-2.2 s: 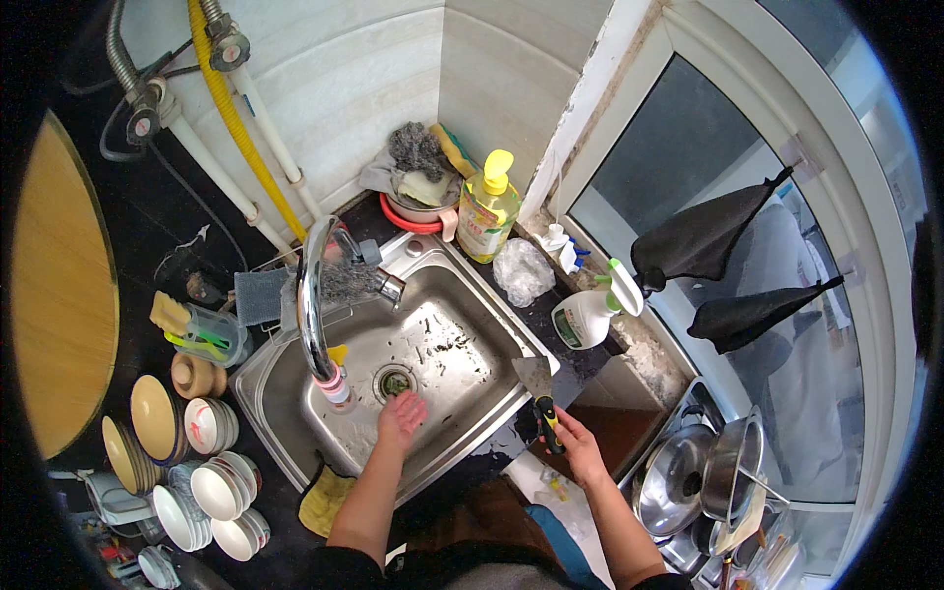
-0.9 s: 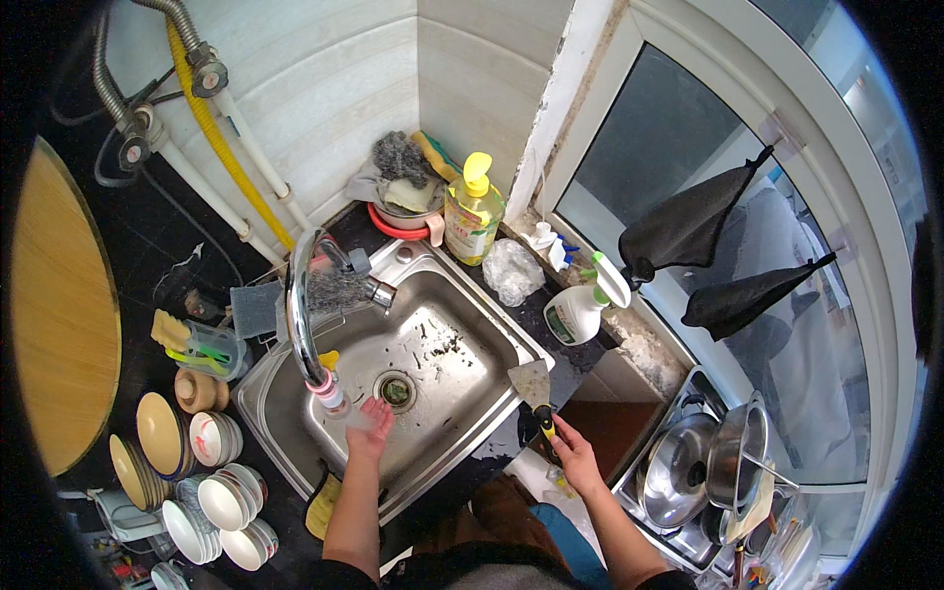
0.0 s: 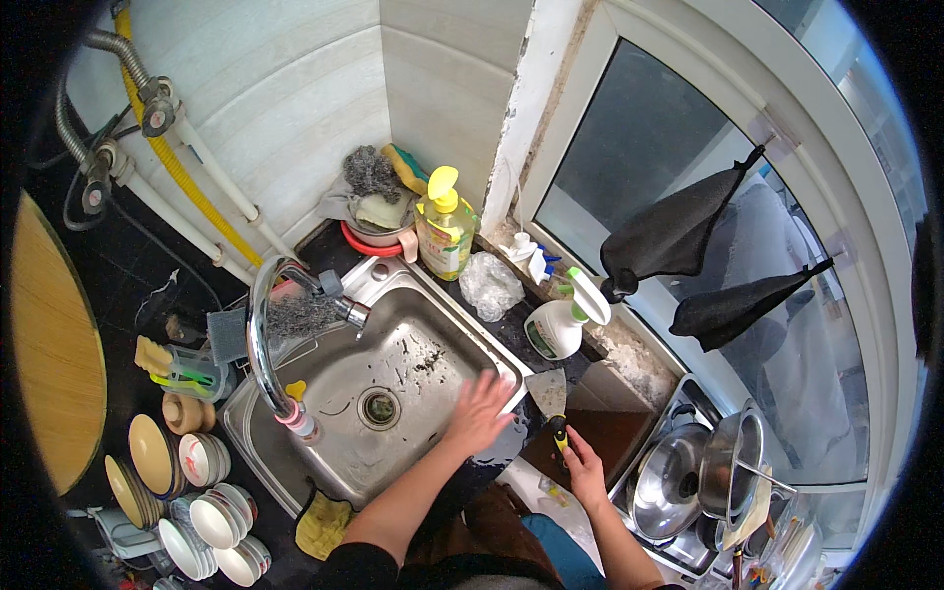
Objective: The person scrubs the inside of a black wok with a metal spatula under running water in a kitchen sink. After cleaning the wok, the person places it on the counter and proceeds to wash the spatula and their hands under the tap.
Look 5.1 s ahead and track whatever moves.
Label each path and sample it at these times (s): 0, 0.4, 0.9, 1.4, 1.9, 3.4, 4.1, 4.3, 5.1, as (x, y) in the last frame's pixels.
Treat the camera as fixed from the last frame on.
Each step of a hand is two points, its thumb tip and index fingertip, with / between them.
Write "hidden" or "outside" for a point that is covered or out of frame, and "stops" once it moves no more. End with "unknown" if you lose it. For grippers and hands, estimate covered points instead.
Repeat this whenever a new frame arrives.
metal scraper spatula with black and yellow handle: (555, 414) (530, 414) (536, 411) (543, 413) (537, 406) (524, 406) (349, 472) (347, 474) (371, 458)
left hand: (512, 413)/(509, 385) (358, 423)/(372, 423) (441, 379)/(450, 371) (467, 349)/(434, 332) (410, 368)/(409, 366) (453, 396)/(457, 396) (346, 454)/(347, 456) (343, 457)/(345, 458) (372, 446)/(375, 449)
right hand: (564, 451)/(568, 431) (545, 449)/(546, 428) (549, 447)/(550, 426) (559, 448)/(559, 428) (552, 440)/(552, 420) (542, 440)/(541, 418) (347, 407)/(330, 410) (337, 413)/(321, 420) (459, 391)/(457, 377)

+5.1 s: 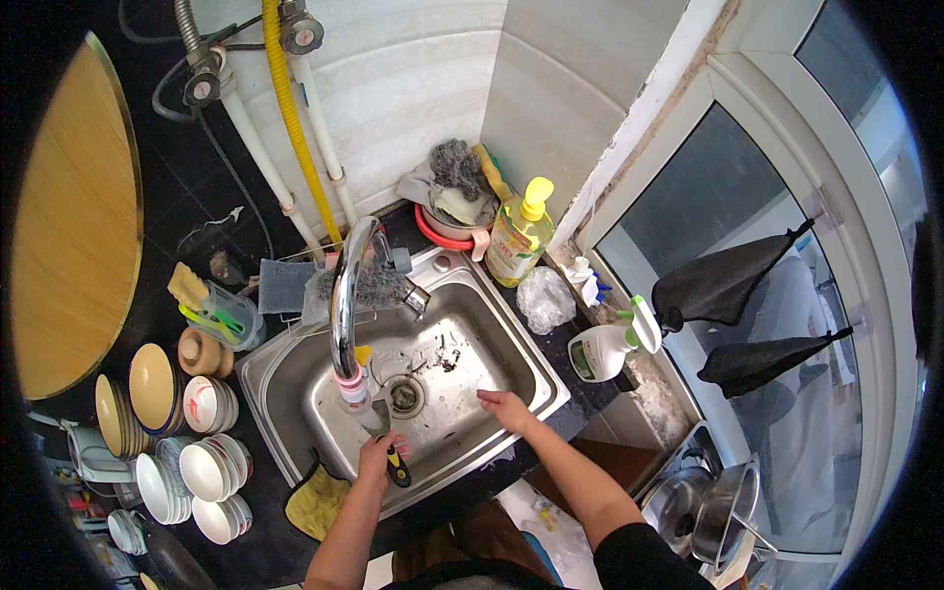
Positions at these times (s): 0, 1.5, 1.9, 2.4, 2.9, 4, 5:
metal scraper spatula with black and yellow handle: (388, 442) (362, 436) (374, 441) (376, 449) (372, 447) (368, 444) (349, 432)
left hand: (392, 431)/(394, 434) (367, 430)/(370, 433) (379, 432)/(381, 435) (374, 436)/(377, 437) (370, 435)/(373, 437) (375, 439)/(371, 439) (359, 399)/(372, 391)
right hand: (490, 395)/(489, 381) (471, 349)/(456, 350) (536, 370)/(528, 364) (408, 377)/(392, 382) (444, 332)/(433, 330) (392, 393)/(380, 396) (404, 395)/(385, 390)

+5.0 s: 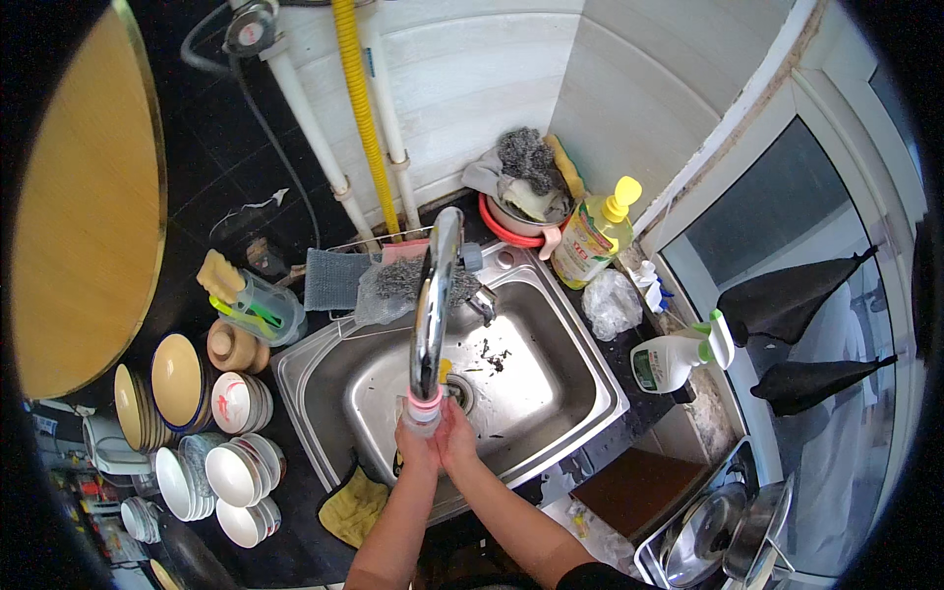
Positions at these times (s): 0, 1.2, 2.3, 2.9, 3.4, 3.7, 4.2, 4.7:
left hand: (407, 403)/(421, 394) (387, 410)/(401, 399) (515, 416)/(519, 422) (394, 421)/(411, 412) (398, 436)/(418, 430) (393, 434)/(411, 428) (377, 455)/(392, 449) (397, 475)/(397, 469)
right hand: (455, 399)/(434, 393) (449, 398)/(427, 397) (551, 429)/(539, 422) (427, 410)/(410, 416) (555, 419)/(559, 411) (447, 412)/(436, 423) (429, 504)/(429, 496) (424, 400)/(418, 417)

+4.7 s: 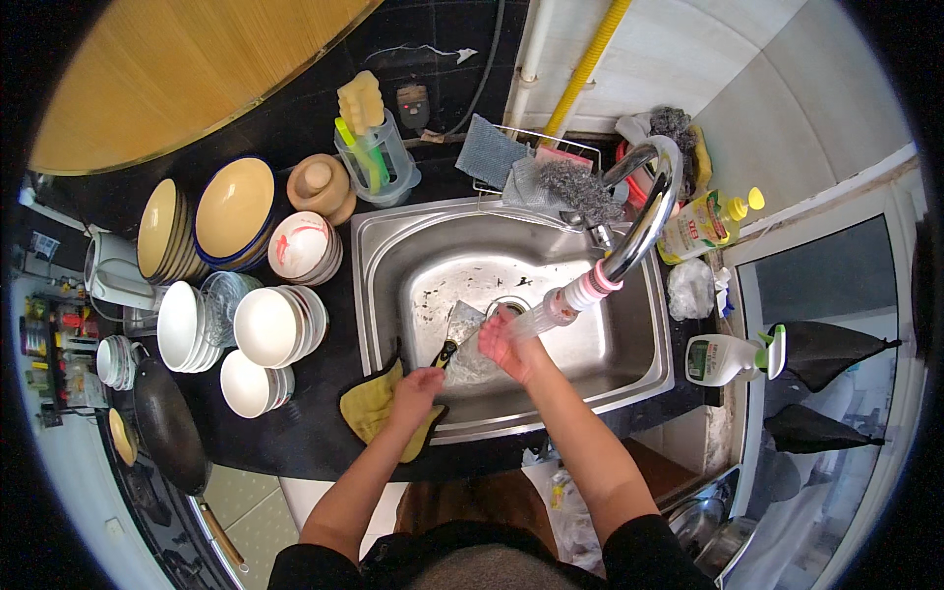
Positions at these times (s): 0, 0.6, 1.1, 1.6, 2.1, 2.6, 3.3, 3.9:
left hand: (439, 379)/(438, 373) (426, 425)/(426, 411) (440, 406)/(439, 398) (452, 382)/(456, 381) (562, 423)/(561, 395) (479, 316)/(495, 321) (507, 358)/(524, 344) (478, 341)/(482, 335)
right hand: (503, 309)/(493, 323) (561, 419)/(554, 404) (502, 301)/(492, 317) (525, 405)/(518, 412) (606, 370)/(597, 367) (524, 326)/(504, 324) (583, 366)/(576, 363) (497, 313)/(480, 310)

